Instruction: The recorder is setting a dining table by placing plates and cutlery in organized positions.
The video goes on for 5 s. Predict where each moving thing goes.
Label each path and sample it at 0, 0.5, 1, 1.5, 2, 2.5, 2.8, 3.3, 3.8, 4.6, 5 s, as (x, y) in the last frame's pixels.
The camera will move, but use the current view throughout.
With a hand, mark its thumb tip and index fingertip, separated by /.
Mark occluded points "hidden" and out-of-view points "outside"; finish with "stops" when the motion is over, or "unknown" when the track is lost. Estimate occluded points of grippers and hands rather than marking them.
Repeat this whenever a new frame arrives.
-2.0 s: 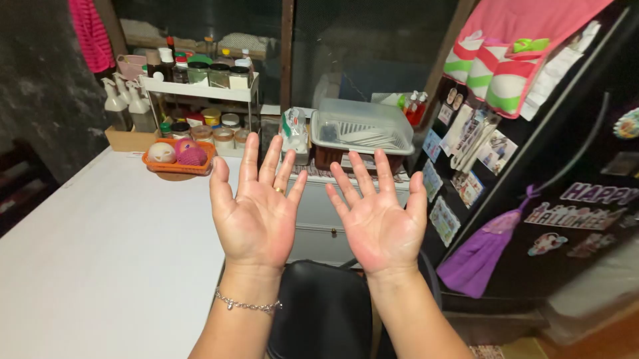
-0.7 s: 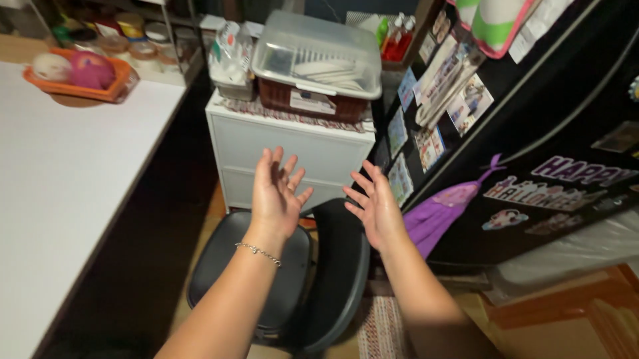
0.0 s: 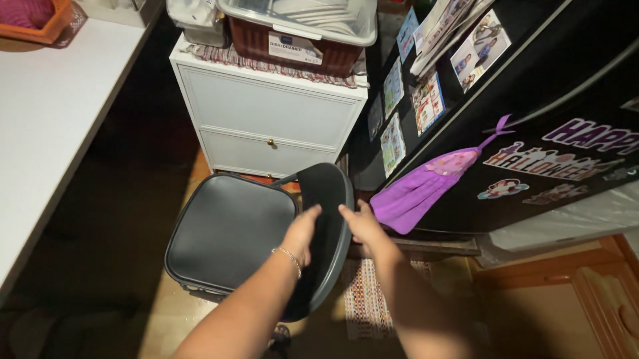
black folding chair: (265, 244) (260, 245) (231, 236) (194, 226) (154, 222) (134, 205) (129, 203) (105, 207) (70, 230) hidden hidden
left hand: (319, 206)/(325, 210) (310, 266)/(307, 269) (248, 262)/(252, 272) (182, 263)/(189, 271) (123, 267)/(128, 274) (89, 255)/(102, 259) (88, 252)/(100, 258) (53, 214)/(36, 255) outside outside outside
right hand: (340, 207)/(360, 201) (324, 234)/(327, 226) (274, 216)/(281, 206) (208, 189)/(212, 181) (143, 183)/(153, 177) (118, 176)/(129, 167) (123, 173)/(129, 168) (100, 175)/(125, 166) (44, 76)/(111, 71) outside outside

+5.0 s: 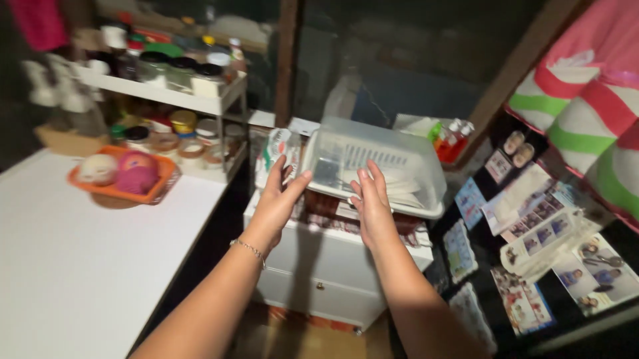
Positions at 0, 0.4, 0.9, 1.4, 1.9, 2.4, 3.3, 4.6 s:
clear plastic dish rack lid: (373, 167) (373, 167) (373, 167) (376, 160) (378, 158) (392, 131) (399, 87) (389, 86)
left hand: (306, 174)/(284, 156) (359, 194)/(343, 156) (356, 208)/(360, 193) (356, 201)/(362, 193) (359, 202)/(364, 194) (379, 156)/(386, 144) (387, 72)/(394, 64) (378, 53)/(390, 31)
right hand: (364, 173)/(369, 162) (374, 174)/(380, 162) (365, 192)/(370, 176) (370, 206)/(368, 187) (377, 204)/(370, 185) (394, 156)/(389, 139) (407, 75)/(406, 68) (401, 54)/(403, 31)

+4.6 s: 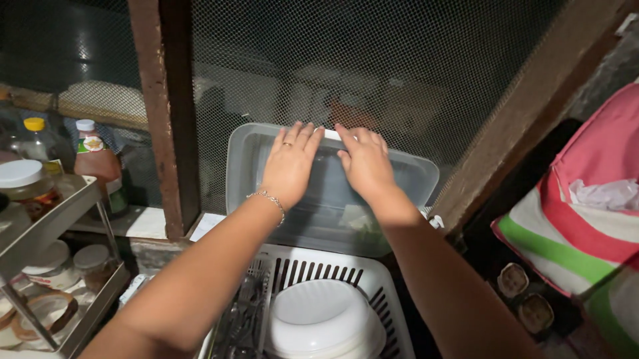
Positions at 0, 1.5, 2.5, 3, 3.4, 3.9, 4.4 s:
white ribbed deep dish: (318, 314) (318, 314) (318, 314) (328, 322) (327, 321) (330, 319) (341, 284)
left hand: (305, 156)/(318, 127) (317, 230)/(325, 191) outside/(339, 285) (331, 358)/(339, 289) (324, 351)/(341, 288) (322, 347)/(343, 291) (338, 307)/(359, 262)
right hand: (339, 154)/(338, 125) (340, 230)/(344, 200) (334, 331)/(326, 301) (342, 349)/(328, 306) (343, 348)/(334, 309) (342, 347)/(336, 310) (351, 300)/(351, 276)

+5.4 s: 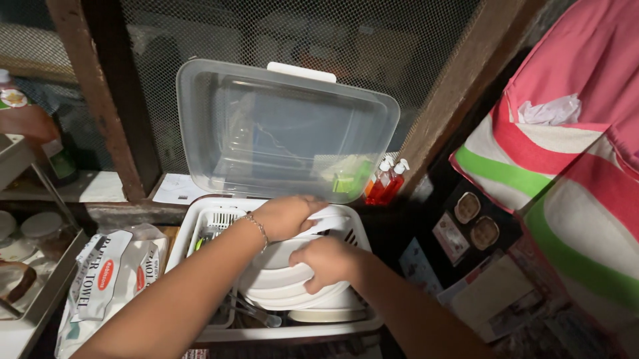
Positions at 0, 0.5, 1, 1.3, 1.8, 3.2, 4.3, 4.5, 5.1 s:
white ribbed deep dish: (318, 219) (301, 216) (301, 216) (301, 216) hidden hidden hidden hidden hidden
white round plate: (283, 257) (292, 259) (293, 259) (295, 259) (290, 241) outside outside outside outside
left hand: (314, 224)/(327, 204) (309, 237)/(302, 234) (283, 245)/(292, 236) (290, 239)/(290, 234) (281, 224)/(269, 217) outside outside outside outside
right hand: (312, 289)/(294, 266) (314, 250)/(310, 242) (314, 237)/(305, 230) (320, 237)/(306, 226) (306, 223)/(301, 208) (37, 268)/(47, 247) outside outside outside

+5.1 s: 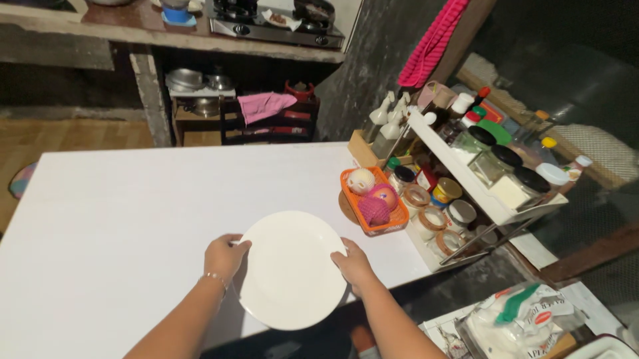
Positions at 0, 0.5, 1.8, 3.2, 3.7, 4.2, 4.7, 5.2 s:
white round plate: (293, 269) (288, 265) (275, 271) (269, 268) (268, 266) (268, 266) (268, 266) hidden
left hand: (249, 243)/(242, 240) (242, 247)/(239, 238) (234, 267)/(233, 250) (222, 279)/(227, 254) (270, 269)/(269, 230) (489, 324)/(517, 279) outside outside
right hand: (332, 255)/(338, 240) (324, 254)/(330, 239) (313, 270)/(320, 251) (299, 285)/(306, 256) (317, 290)/(334, 253) (506, 345)/(539, 312) outside outside

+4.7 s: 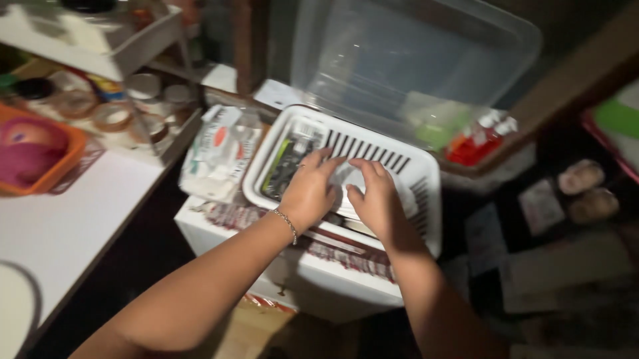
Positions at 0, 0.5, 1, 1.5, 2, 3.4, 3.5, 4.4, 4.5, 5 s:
white round plate: hidden (381, 208) (382, 211) (381, 211) (384, 211) (392, 209) (392, 209) (395, 209) (398, 208) (405, 205)
left hand: (332, 190)/(343, 157) (369, 207)/(385, 195) (367, 215)/(386, 203) (367, 218)/(388, 205) (370, 218)/(388, 203) (382, 213)/(401, 202) (382, 214)/(401, 201) (389, 214)/(407, 204) (391, 213)/(409, 204) (397, 210)/(414, 200)
right hand: (350, 188)/(352, 162) (395, 211)/(395, 204) (390, 218)/(392, 213) (392, 215)/(392, 211) (395, 217)/(398, 210) (411, 220)/(407, 197) (414, 220)/(410, 196) (424, 213)/(423, 199) (428, 212)/(425, 197) (438, 210)/(432, 192)

